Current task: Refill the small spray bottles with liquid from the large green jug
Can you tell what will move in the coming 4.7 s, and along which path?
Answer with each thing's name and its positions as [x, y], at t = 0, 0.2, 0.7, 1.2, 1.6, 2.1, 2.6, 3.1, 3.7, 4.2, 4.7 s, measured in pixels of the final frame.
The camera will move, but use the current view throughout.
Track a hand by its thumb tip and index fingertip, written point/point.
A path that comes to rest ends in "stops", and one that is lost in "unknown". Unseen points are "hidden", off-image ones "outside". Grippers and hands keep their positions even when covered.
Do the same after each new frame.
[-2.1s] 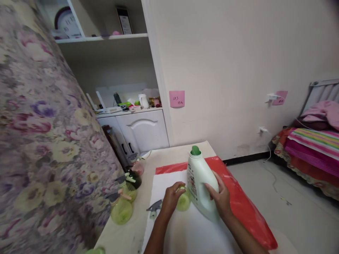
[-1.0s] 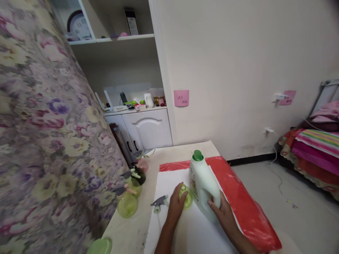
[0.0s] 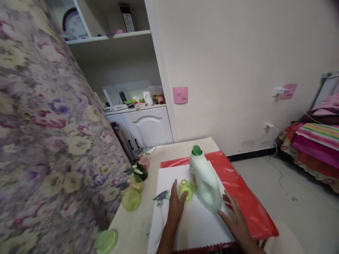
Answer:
round yellow-green spray bottle: [186, 190] [186, 190] [186, 190] [186, 190] [186, 190] [186, 190] [186, 190] [186, 190] [186, 190] [186, 195] [198, 226]
gray spray head with pale green trigger: [162, 197] [162, 197] [162, 197] [162, 201] [155, 200] [166, 165] [166, 163] [175, 175] [180, 178] [179, 179] [188, 196]
left hand: [184, 191]/[176, 180] [181, 202]/[175, 192] [153, 219]/[154, 217] [162, 206]/[159, 207] [159, 203]/[158, 206] [170, 167]/[165, 164] [169, 165]/[164, 162] [177, 178]/[174, 175] [184, 183]/[179, 178] [183, 185]/[178, 181] [196, 205]/[190, 199]
right hand: [218, 208]/[222, 191] [226, 218]/[227, 203] [216, 231]/[214, 224] [216, 230]/[213, 225] [208, 229]/[203, 225] [205, 229]/[200, 226] [206, 231]/[200, 226] [207, 231]/[200, 225] [206, 232]/[198, 225] [205, 230]/[198, 223] [209, 249]/[196, 208]

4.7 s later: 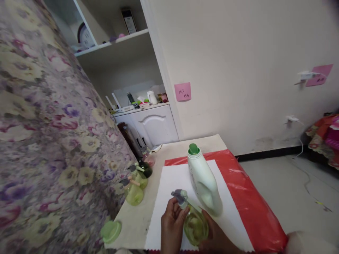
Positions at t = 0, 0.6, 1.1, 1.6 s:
left hand: [189, 206]/[184, 199] [183, 210]/[181, 207] [183, 208]/[182, 202] [185, 208]/[185, 204]
right hand: [201, 253]/[194, 209] outside/[196, 214] [206, 253]/[198, 213] [208, 252]/[196, 214]

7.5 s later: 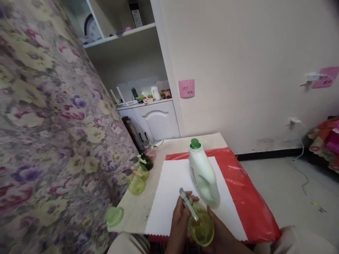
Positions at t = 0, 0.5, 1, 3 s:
round yellow-green spray bottle: [202, 226] [203, 230] [199, 229] [221, 146]
gray spray head with pale green trigger: [185, 198] [188, 202] [184, 195] [220, 132]
left hand: [190, 202]/[192, 195] [193, 203]/[199, 204] [190, 204]/[193, 196] unknown
right hand: [205, 205]/[189, 219] [205, 206]/[190, 229] [204, 212]/[187, 219] [219, 149]/[225, 142]

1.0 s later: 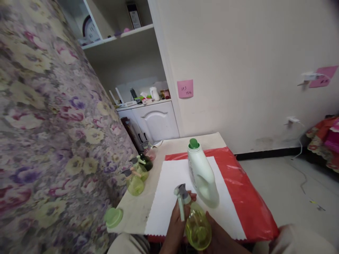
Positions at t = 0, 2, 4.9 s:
round yellow-green spray bottle: [198, 228] [220, 146] [220, 150]
gray spray head with pale green trigger: [182, 195] [218, 132] [219, 137]
right hand: [203, 212]/[186, 219] [218, 149]/[224, 141] unknown

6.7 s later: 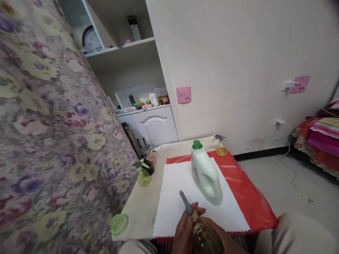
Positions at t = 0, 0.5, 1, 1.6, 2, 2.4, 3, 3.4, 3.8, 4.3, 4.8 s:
round yellow-green spray bottle: [207, 238] [200, 245] [200, 251] [203, 252] [199, 252] [202, 246] [199, 215] [187, 196] stops
gray spray head with peach trigger: [187, 205] [179, 212] [179, 212] [185, 218] [172, 207] [149, 205] [150, 197] [164, 186] [164, 187] [165, 187] [167, 188]
left hand: [191, 215]/[197, 210] [186, 220]/[192, 215] [183, 222]/[191, 213] [189, 224]/[191, 213] [177, 213]/[174, 198] [156, 207]/[151, 196] [155, 201]/[156, 198] [164, 190]/[166, 191] [163, 190]/[165, 192] [165, 191]/[162, 192] [167, 192]/[164, 193]
right hand: outside/[194, 221] [198, 247]/[189, 228] outside/[186, 239] outside/[187, 235] outside/[191, 234] outside/[200, 227] [196, 234]/[198, 201] [183, 208]/[189, 185] [184, 207]/[190, 186] [186, 208]/[194, 186] [215, 191]/[220, 182]

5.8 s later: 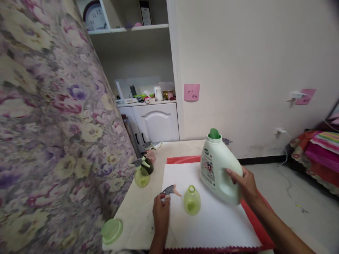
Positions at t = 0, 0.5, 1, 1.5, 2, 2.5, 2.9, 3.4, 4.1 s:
large pale green jug: [221, 169] [244, 191] [256, 213] [254, 210] [251, 205] [250, 203] [248, 200] stops
left hand: [169, 197]/[166, 196] [172, 199]/[173, 195] [194, 193]/[192, 182] [194, 193]/[196, 185] [194, 192]/[196, 188] stops
right hand: [227, 171]/[232, 176] [249, 185]/[248, 181] [248, 204]/[234, 181] [241, 204]/[228, 183] [237, 201]/[225, 183] [237, 199]/[225, 179] [236, 198]/[224, 179] [236, 196]/[224, 178] [235, 194]/[221, 175]

